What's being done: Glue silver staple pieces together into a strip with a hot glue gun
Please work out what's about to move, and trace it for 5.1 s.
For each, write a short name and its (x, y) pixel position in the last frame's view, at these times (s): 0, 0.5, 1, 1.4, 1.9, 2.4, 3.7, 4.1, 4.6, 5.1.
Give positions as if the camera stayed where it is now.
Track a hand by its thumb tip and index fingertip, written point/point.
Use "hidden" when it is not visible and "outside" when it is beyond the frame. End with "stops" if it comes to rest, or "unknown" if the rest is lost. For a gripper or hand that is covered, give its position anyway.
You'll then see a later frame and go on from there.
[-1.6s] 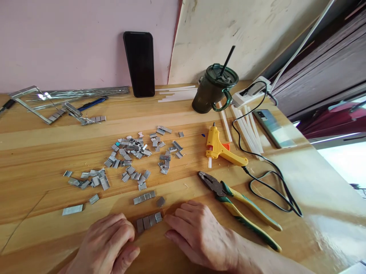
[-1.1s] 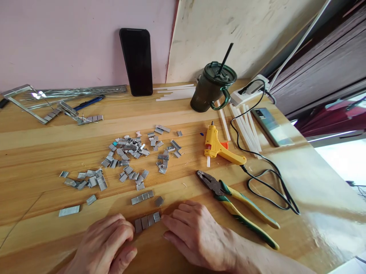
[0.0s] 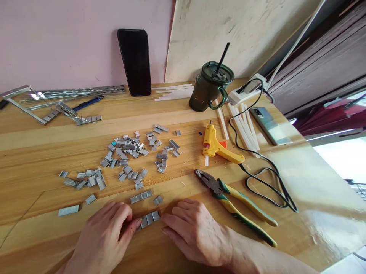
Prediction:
small silver staple piece: (158, 200) (158, 200) (158, 200) (158, 200) (157, 200) (161, 210) (125, 229) (132, 226) stops
left hand: (139, 215)/(128, 227) (141, 224)/(140, 220) (137, 220)/(138, 225) (140, 223)/(139, 224) (122, 219)/(124, 226) (126, 222)/(128, 216) (115, 226)/(128, 228) (120, 231)/(128, 220) (119, 227)/(133, 220) (117, 227)/(128, 230)
right hand: (164, 224)/(167, 230) (164, 225)/(162, 223) (163, 227)/(163, 226) (163, 225)/(164, 228) (165, 205)/(157, 198) (159, 211)/(160, 210) (162, 224)/(154, 216) stops

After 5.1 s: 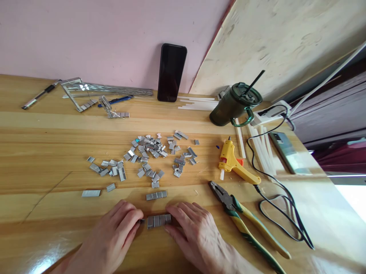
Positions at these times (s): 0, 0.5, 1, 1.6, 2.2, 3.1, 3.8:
small silver staple piece: (141, 221) (141, 233) (145, 228) (138, 226) (141, 225) (144, 224) (144, 223)
left hand: (131, 219)/(141, 224) (128, 232)/(137, 237) (136, 219)/(143, 223) (132, 219)/(134, 226) (132, 214)/(135, 217) (136, 218)/(142, 222) (131, 224)/(142, 221)

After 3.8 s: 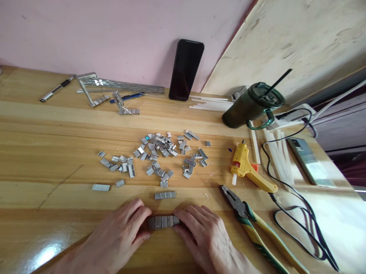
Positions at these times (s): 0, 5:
left hand: (139, 221)/(149, 219) (147, 226)/(151, 219)

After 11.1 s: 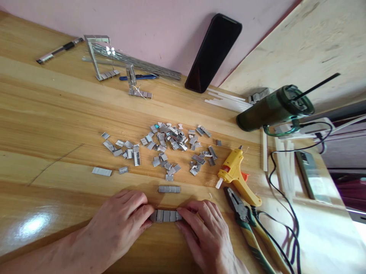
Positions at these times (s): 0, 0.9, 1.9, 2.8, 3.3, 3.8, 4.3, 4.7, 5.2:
narrow silver staple strip: (169, 189) (169, 189) (169, 189) (169, 189) (169, 189) (169, 189) (169, 189) (170, 187) (179, 188)
left hand: (144, 207)/(150, 215) (145, 206)/(150, 216) (139, 211)/(147, 217) (144, 208)/(149, 216) (153, 219)/(152, 216) (143, 208)/(143, 201) (156, 196)/(151, 185) (158, 184)/(158, 183) (169, 188)/(158, 191)
right hand: (184, 216)/(178, 213) (182, 216)/(174, 215) (181, 217)/(174, 214) (183, 218)/(174, 214) (182, 220)/(176, 213) (203, 210)/(198, 213) (203, 206)/(196, 210) (202, 205)/(195, 212) (205, 207)/(195, 212)

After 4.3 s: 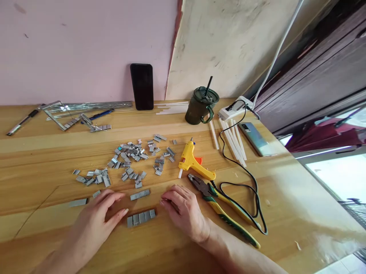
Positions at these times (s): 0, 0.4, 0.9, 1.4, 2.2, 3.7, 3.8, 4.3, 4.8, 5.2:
narrow silver staple strip: (140, 195) (140, 193) (136, 190) (151, 213) (166, 188) hidden (151, 185) stops
small silver staple piece: (143, 175) (143, 175) (143, 175) (143, 175) (143, 175) (145, 175) (144, 179) (116, 226) (130, 234) (121, 219)
left hand: (127, 204)/(125, 198) (132, 195)/(133, 194) (131, 193)/(128, 199) (142, 217)/(140, 220) (127, 217)/(130, 209) (119, 209)/(123, 211) (120, 210)/(123, 208) (117, 232)/(123, 221) (127, 241)/(134, 236) (119, 224)/(125, 216)
right hand: (163, 197)/(162, 203) (163, 197)/(162, 205) (165, 197)/(162, 204) (163, 219)/(160, 201) (171, 188)/(166, 188) (148, 176)/(147, 177) (147, 182)/(145, 181) (120, 217)/(121, 232) (130, 236)/(128, 234) (154, 197)/(150, 199)

